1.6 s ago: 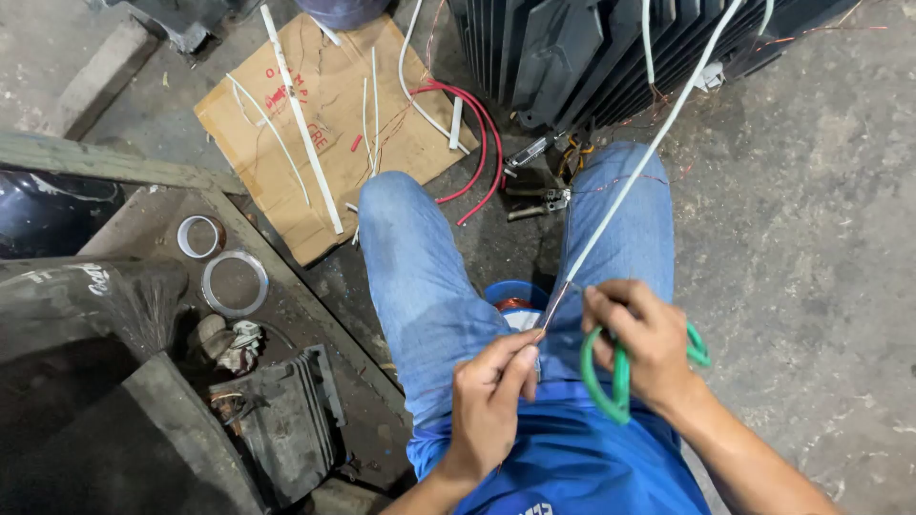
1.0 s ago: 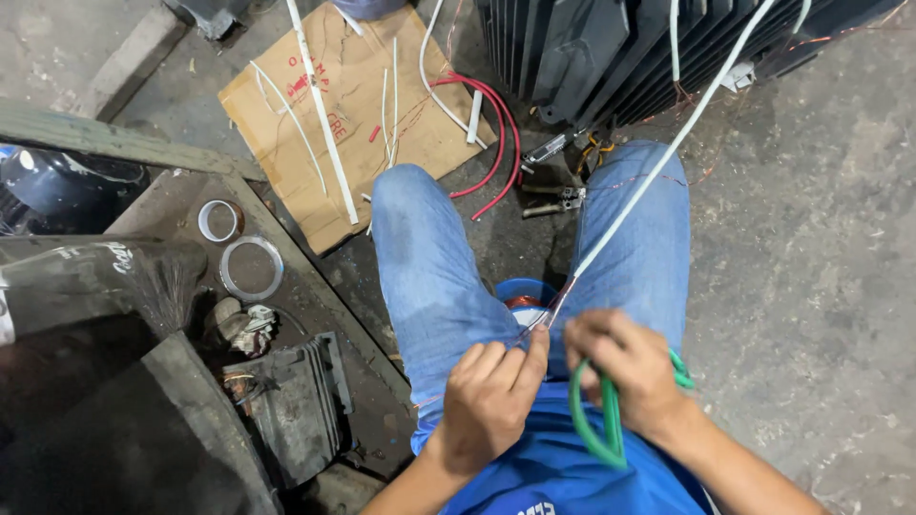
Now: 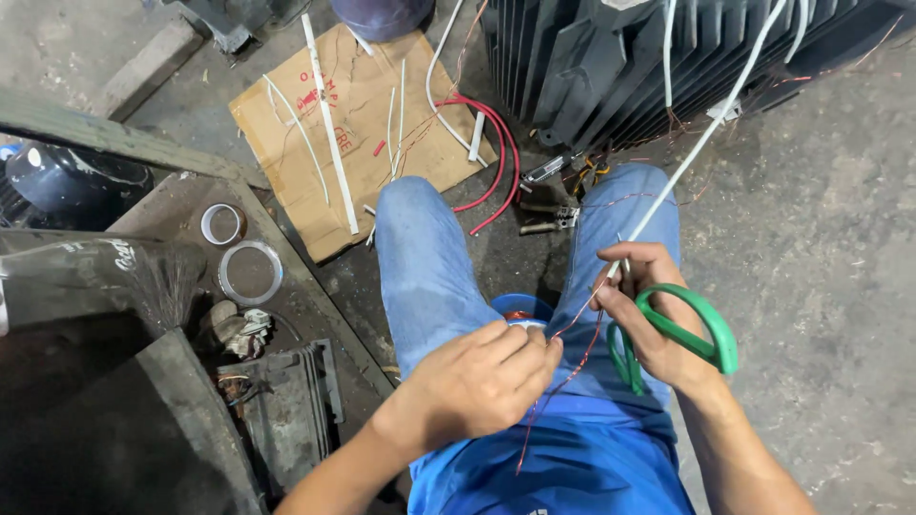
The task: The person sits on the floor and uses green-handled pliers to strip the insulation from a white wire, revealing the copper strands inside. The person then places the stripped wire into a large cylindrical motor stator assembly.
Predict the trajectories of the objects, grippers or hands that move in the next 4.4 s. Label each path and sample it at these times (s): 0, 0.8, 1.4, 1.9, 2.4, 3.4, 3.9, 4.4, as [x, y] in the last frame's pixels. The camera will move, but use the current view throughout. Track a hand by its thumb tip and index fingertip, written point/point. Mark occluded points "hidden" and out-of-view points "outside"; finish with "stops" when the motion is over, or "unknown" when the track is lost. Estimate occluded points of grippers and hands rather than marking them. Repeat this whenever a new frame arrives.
green-handled scissors: [651, 315] [606, 344] [645, 347] [669, 349] [659, 361] [655, 306] [645, 330] [609, 330]
white-sleeved wire with copper strands: [701, 143] [674, 127] [737, 141] [751, 120] [750, 130] [746, 92] [699, 139] [671, 128]
left hand: [539, 372]/[559, 336] [481, 309]/[504, 346] [560, 366]/[576, 339] [587, 338]/[608, 313] [597, 328]/[614, 309] [589, 332]/[602, 311] [536, 329]/[547, 320] [532, 317]/[543, 309]
right hand: [604, 294]/[604, 254] [579, 302]/[574, 287] [595, 328]/[610, 301] [623, 334]/[646, 313] [619, 344]/[642, 342] [620, 288]/[639, 263] [614, 292]/[628, 277] [586, 290]/[590, 270]

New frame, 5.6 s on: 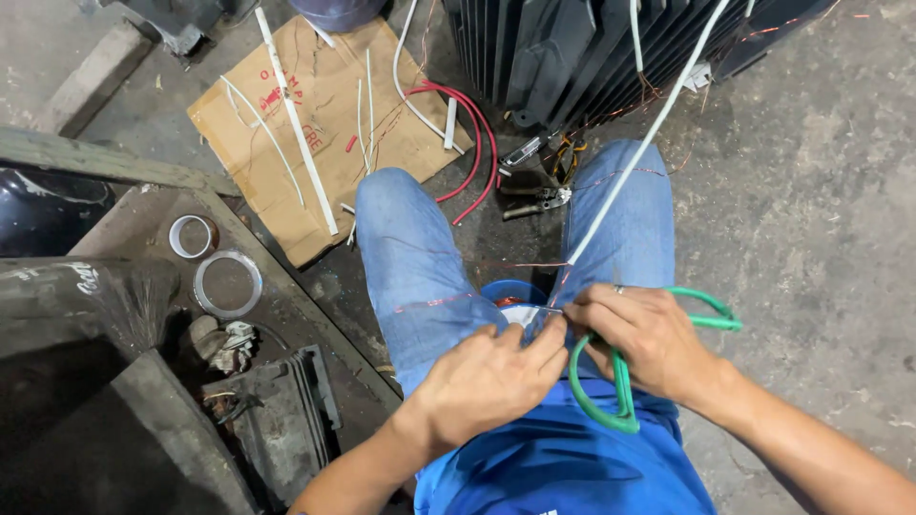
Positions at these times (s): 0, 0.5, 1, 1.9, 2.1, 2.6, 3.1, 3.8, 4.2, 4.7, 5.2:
green-handled scissors: [620, 365] [617, 368] [628, 331] [615, 363] [610, 377] [604, 371] [600, 381] [636, 293] [614, 384] stops
white-sleeved wire with copper strands: [653, 132] [659, 122] [690, 100] [691, 90] [688, 95] [681, 114] [681, 132] [684, 143] [668, 148] stops
left hand: [539, 369]/[544, 349] [531, 418]/[533, 402] [498, 317]/[510, 307] [531, 347]/[538, 336] [534, 348]/[545, 348] [521, 336]/[533, 332] [555, 366]/[562, 354] [508, 319]/[537, 319] [539, 342]/[555, 343] [532, 345]/[553, 342] [520, 358]/[542, 323]
right hand: [587, 326]/[579, 299] [585, 332]/[576, 300] [598, 283]/[614, 279] [577, 323]/[575, 307] [569, 334]/[572, 321] [566, 334]/[570, 310] [564, 349]/[560, 318] [594, 263]/[584, 234] [569, 335]/[570, 313] [576, 335]/[573, 317] [579, 332]/[575, 315]

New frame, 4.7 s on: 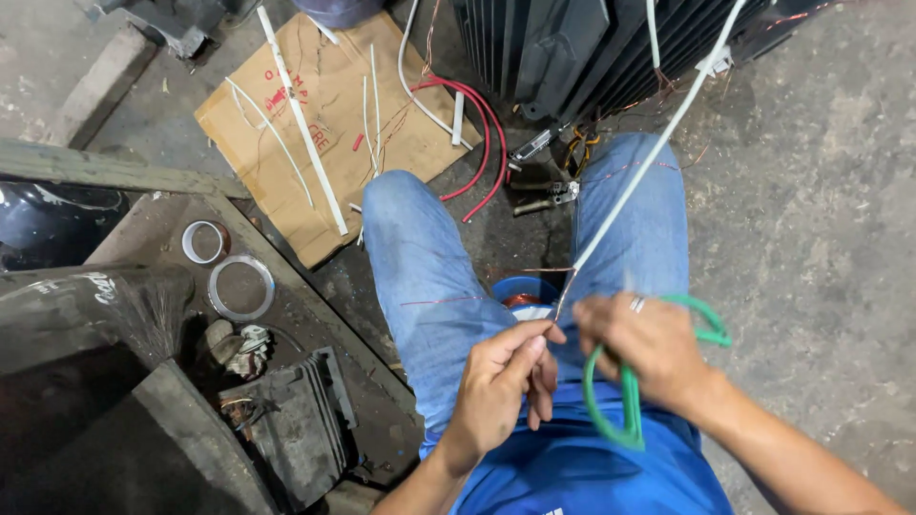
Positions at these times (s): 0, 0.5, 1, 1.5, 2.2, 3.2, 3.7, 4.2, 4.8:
green-handled scissors: [628, 378] [628, 372] [659, 275] [653, 272] [616, 340] [628, 320] [582, 345] [576, 346] [595, 350]
white-sleeved wire with copper strands: [670, 130] [664, 133] [697, 113] [687, 106] [663, 121] [637, 146] [632, 135] [631, 130] [643, 133]
left hand: [539, 341]/[562, 337] [527, 355]/[548, 318] [544, 372]/[578, 318] [572, 364]/[562, 355] [530, 319]/[549, 326] [548, 333]/[554, 338] [496, 321]/[518, 324] [493, 323]/[516, 327] [509, 335]/[533, 333]
right hand: [585, 329]/[579, 311] [587, 325]/[582, 308] [606, 263]/[606, 233] [596, 275]/[587, 256] [586, 304]/[591, 282] [587, 277]/[589, 268] [547, 305]/[557, 296] [540, 313]/[551, 296] [556, 305]/[562, 298]

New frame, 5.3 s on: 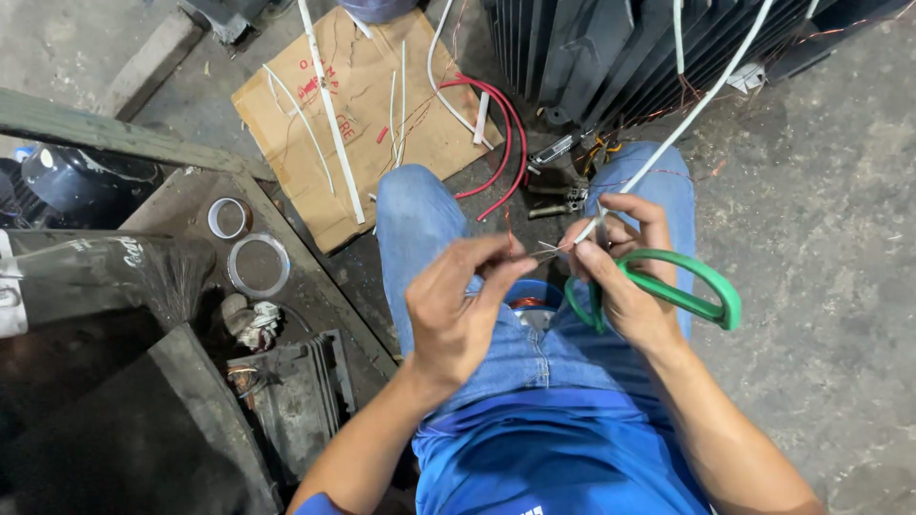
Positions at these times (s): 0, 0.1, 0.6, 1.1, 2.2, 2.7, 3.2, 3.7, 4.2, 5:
green-handled scissors: [641, 280] [640, 277] [603, 337] [599, 328] [611, 351] [612, 343] [628, 331] [660, 291] [659, 280] [592, 328]
white-sleeved wire with copper strands: [696, 114] [696, 112] [668, 124] [650, 127] [654, 133] [662, 135] [667, 138] [706, 135] [716, 136] [668, 147]
left hand: [526, 259]/[520, 239] [529, 254]/[533, 236] [530, 301]/[553, 295] [528, 306]/[549, 302] [542, 318]/[545, 295] [536, 327]/[541, 294] [538, 326]/[544, 301] [557, 371]/[555, 353] [558, 319]/[557, 309] [500, 315]/[527, 322]
right hand: [583, 248]/[607, 195] [586, 246]/[606, 196] [567, 313]/[579, 279] [570, 282]/[583, 274] [576, 306]/[578, 291] [581, 304]/[582, 284] [602, 311]/[595, 285] [610, 276]/[621, 254] [601, 268]/[607, 237] [576, 282]/[593, 290]

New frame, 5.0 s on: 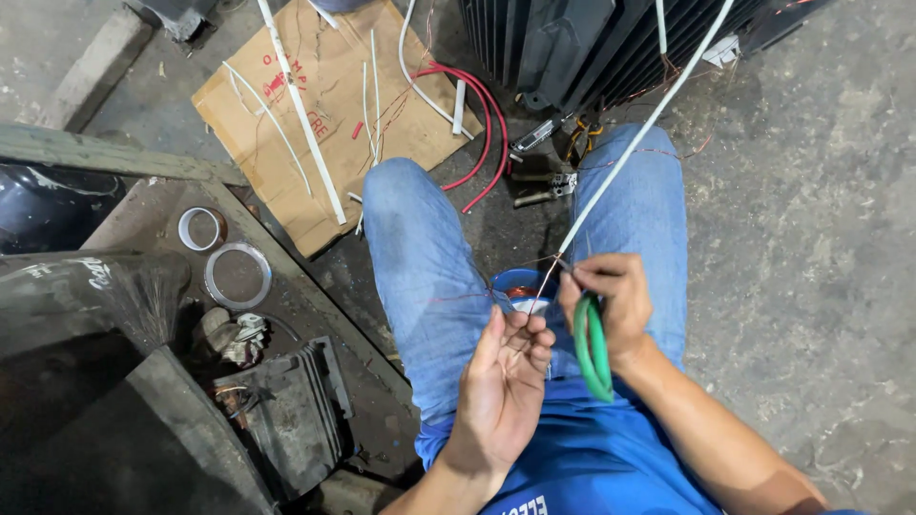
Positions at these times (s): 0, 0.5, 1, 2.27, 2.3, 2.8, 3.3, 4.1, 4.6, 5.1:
green-handled scissors: [590, 318] [590, 338] [608, 365] [713, 268] [714, 269] [592, 363] [603, 347] [608, 317] [605, 323] [619, 323]
white-sleeved wire with copper strands: [653, 120] [656, 115] [665, 115] [702, 102] [699, 106] [646, 111] [644, 112] [634, 118] [644, 115] [644, 119]
left hand: [493, 314]/[522, 320] [495, 312]/[526, 317] [516, 325]/[551, 332] [550, 256]/[552, 229] [535, 268]/[539, 241] [513, 310]/[538, 312] [519, 320]/[546, 314] [518, 321]/[543, 318] [518, 320]/[543, 315] [519, 325]/[547, 323]
right hand: [569, 271]/[588, 278] [561, 289]/[583, 291] [561, 332]/[582, 312] [653, 244]/[666, 185] [655, 243]/[667, 185] [555, 340]/[558, 312] [567, 297]/[584, 293] [583, 265]/[599, 277] [578, 275]/[595, 282] [589, 279]/[605, 280]

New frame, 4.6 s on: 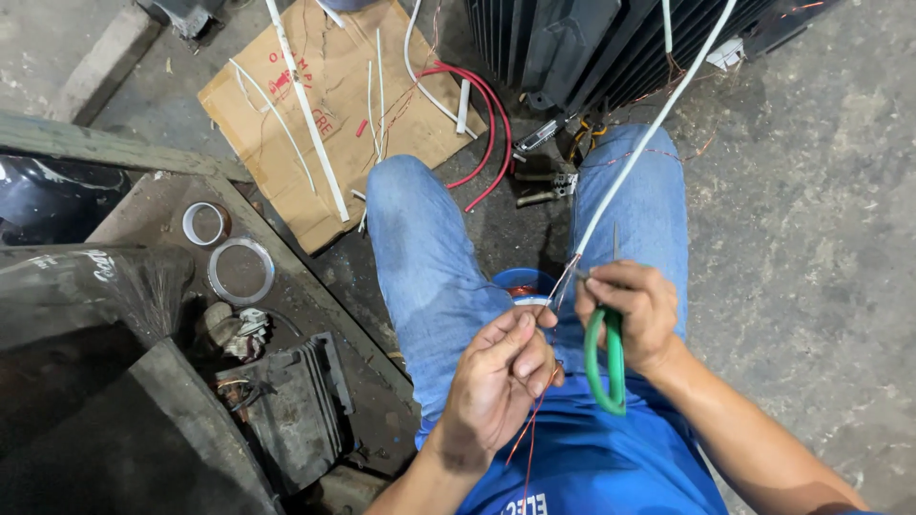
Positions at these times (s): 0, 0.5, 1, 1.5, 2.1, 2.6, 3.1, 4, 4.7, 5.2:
green-handled scissors: [611, 326] [626, 326] [620, 332] [617, 352] [672, 274] [620, 325] [622, 341] [608, 361] [607, 356] [696, 284]
white-sleeved wire with copper strands: [660, 122] [660, 126] [667, 127] [664, 128] [684, 114] [669, 121] [659, 119] [666, 119] [657, 109] [726, 112]
left hand: [526, 319]/[551, 315] [527, 323]/[556, 322] [541, 330]/[560, 321] [543, 335]/[552, 317] [567, 380]/[622, 345] [471, 270]/[512, 272] [536, 326]/[508, 286] [536, 324]/[518, 296] [534, 325]/[519, 299] [596, 407]/[607, 403]
right hand: [585, 278]/[603, 285] [596, 281]/[614, 282] [587, 297]/[600, 295] [576, 315]/[591, 310] [617, 254]/[620, 207] [586, 281]/[595, 266] [573, 295]/[574, 278] [567, 325]/[561, 297] [571, 320]/[561, 290] [645, 278]/[668, 216]

